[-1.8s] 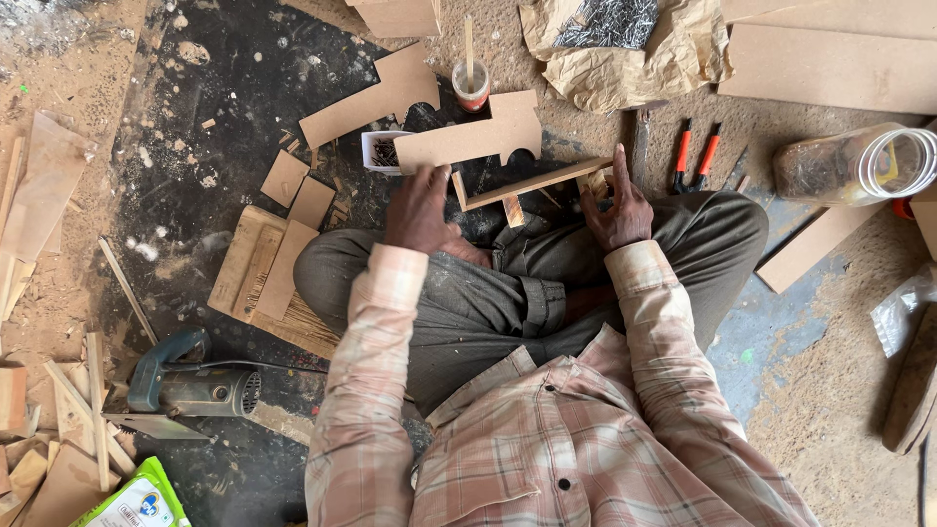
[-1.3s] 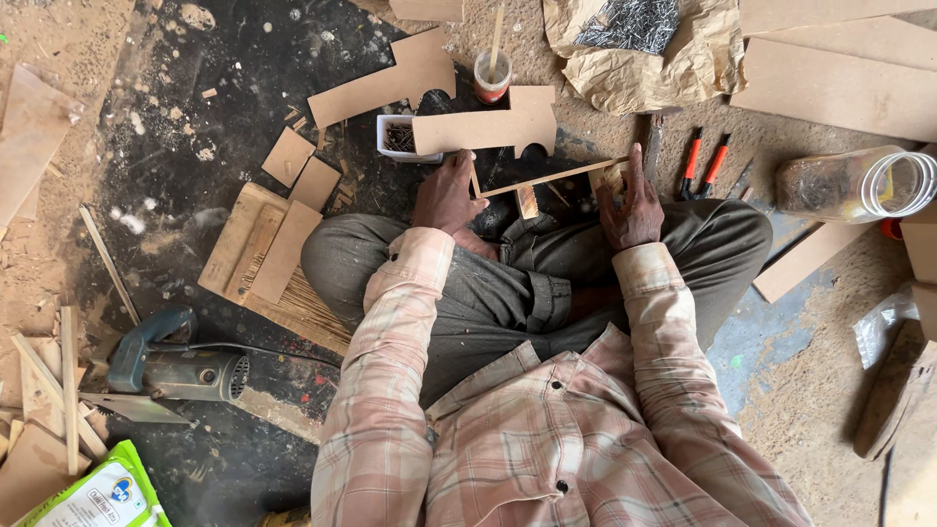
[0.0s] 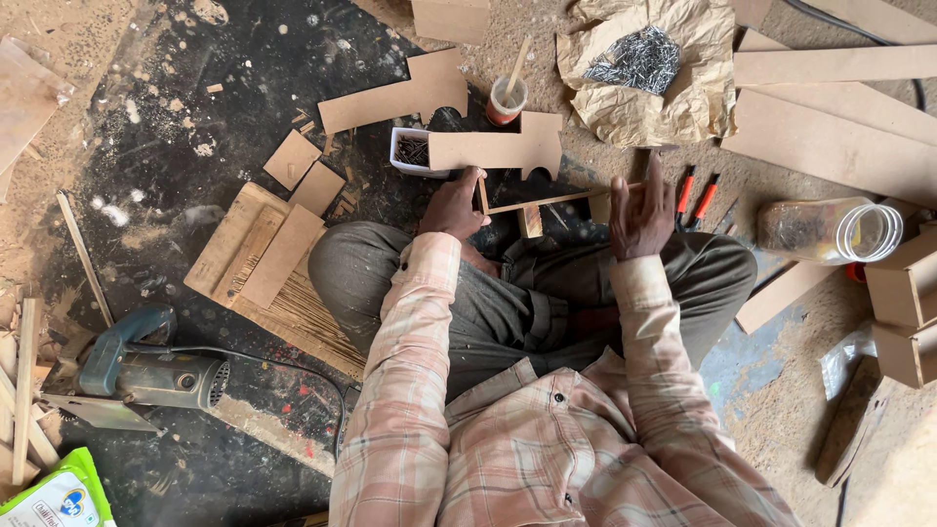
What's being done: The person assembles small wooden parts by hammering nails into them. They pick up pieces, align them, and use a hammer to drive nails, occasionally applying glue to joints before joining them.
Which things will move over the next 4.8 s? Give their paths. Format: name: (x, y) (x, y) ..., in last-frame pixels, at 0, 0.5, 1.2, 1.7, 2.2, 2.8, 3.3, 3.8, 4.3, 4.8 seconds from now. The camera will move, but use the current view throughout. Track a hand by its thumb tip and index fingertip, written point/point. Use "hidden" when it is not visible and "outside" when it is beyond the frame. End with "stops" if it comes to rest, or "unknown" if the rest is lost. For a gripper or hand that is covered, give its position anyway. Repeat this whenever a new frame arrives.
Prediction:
thin wooden glue stick: (518, 66) (534, 75) (533, 79) (534, 77) (580, 95) (568, 99) (589, 121) (551, 191) (546, 190) (545, 199)
right hand: (609, 179)/(650, 150) (515, 67)/(522, 32) (526, 89)/(530, 76) (541, 75)/(545, 71) (605, 89)/(610, 84) (588, 95)/(595, 92) (621, 122)/(623, 116) (578, 198)/(588, 194) (569, 196)/(581, 192) (568, 205)/(582, 199)

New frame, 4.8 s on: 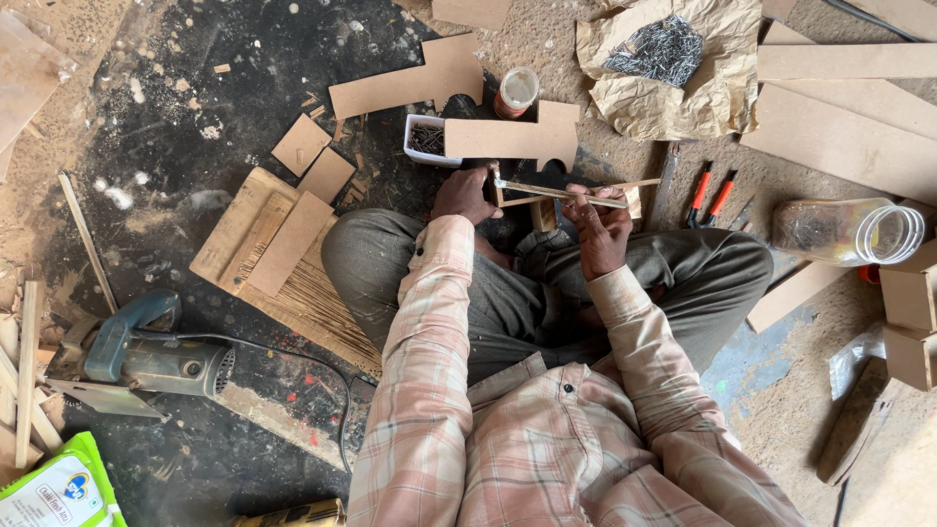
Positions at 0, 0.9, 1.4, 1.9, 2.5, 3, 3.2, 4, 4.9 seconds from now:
thin wooden glue stick: (561, 193) (589, 219) (603, 218) (615, 224) (630, 226) (648, 229) (654, 231) (671, 234) (666, 233)
right hand: (583, 199)/(598, 194) (611, 227)/(629, 221) (624, 228)/(642, 223) (638, 238)/(656, 233) (659, 237)/(666, 238) (669, 243)/(685, 241) (673, 245)/(690, 242) (681, 255)/(693, 254) (674, 259)/(684, 255)

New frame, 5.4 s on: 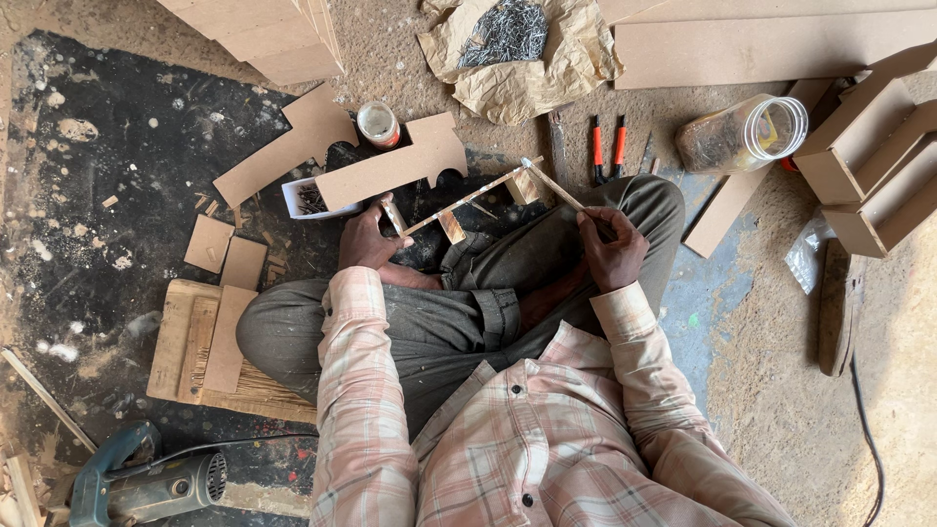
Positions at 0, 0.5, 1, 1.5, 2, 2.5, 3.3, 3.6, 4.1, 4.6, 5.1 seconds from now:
thin wooden glue stick: (565, 195) (570, 196) (522, 214) (497, 221) (466, 232) (463, 237) (445, 133) (409, 114) stops
right hand: (584, 216)/(591, 210) (588, 218)/(595, 209) (545, 237)/(547, 218) (526, 239)/(516, 221) (496, 246)/(487, 228) (491, 251)/(482, 235) (471, 142)/(466, 134) (428, 111)/(416, 97) (540, 200)/(541, 156) (531, 207)/(527, 166) (524, 208)/(543, 162)

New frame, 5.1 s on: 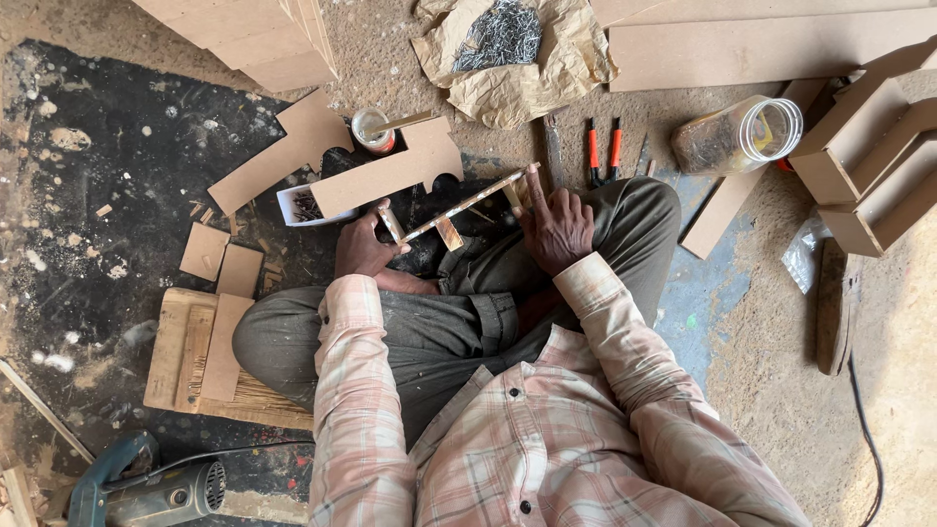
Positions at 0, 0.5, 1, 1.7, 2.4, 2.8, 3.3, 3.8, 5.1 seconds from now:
right hand: (519, 212)/(537, 166) (518, 206)/(548, 158) (492, 228)/(507, 178) (475, 240)/(486, 191) (471, 246)/(484, 192) (446, 266)/(447, 213) (475, 240)/(502, 184) (500, 213)/(541, 162) (433, 261)/(435, 212)

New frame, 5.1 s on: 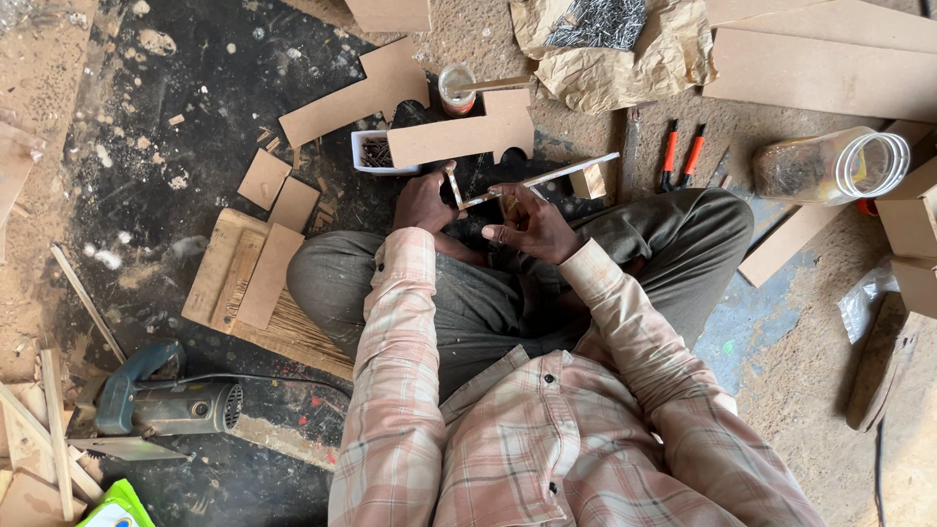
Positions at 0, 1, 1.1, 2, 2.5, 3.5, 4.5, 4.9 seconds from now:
left hand: (467, 216)/(453, 163) (468, 211)/(456, 161) (464, 205)/(458, 160) (465, 206)/(459, 158) (463, 196)/(460, 157) (456, 192)/(461, 157) (467, 203)/(460, 158) (467, 204)/(460, 157)
right hand: (487, 235)/(497, 186) (470, 263)/(488, 196) (467, 263)/(477, 202) (469, 239)/(475, 193) (465, 227)/(462, 183) (459, 216)/(460, 168) (469, 235)/(465, 194) (467, 235)/(462, 186)

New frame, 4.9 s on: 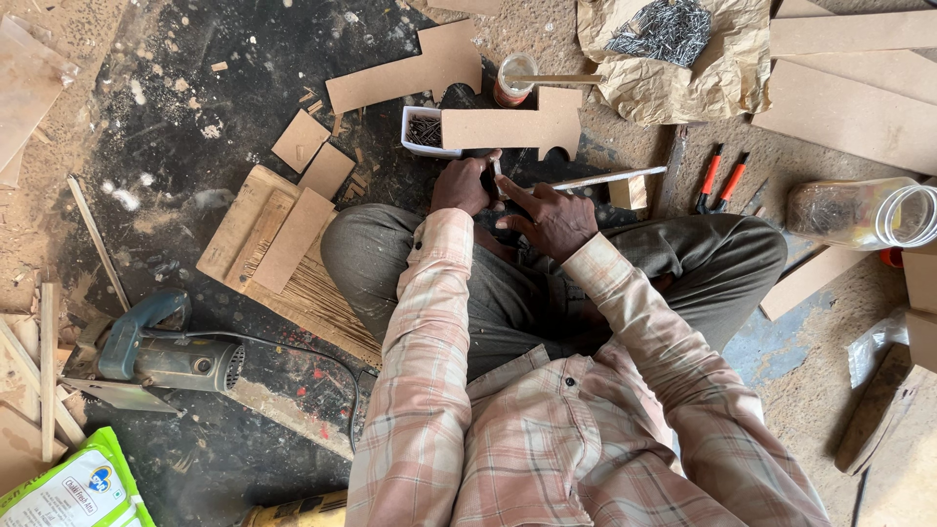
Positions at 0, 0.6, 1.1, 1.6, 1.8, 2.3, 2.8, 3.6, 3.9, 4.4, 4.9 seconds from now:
right hand: (500, 229)/(502, 179) (504, 238)/(507, 189) (508, 258)/(524, 195) (497, 258)/(520, 195) (504, 256)/(537, 190) (521, 246)/(553, 184) (545, 241)/(595, 180) (509, 236)/(516, 191) (560, 236)/(585, 176) (569, 235)/(605, 162) (566, 246)/(604, 181)

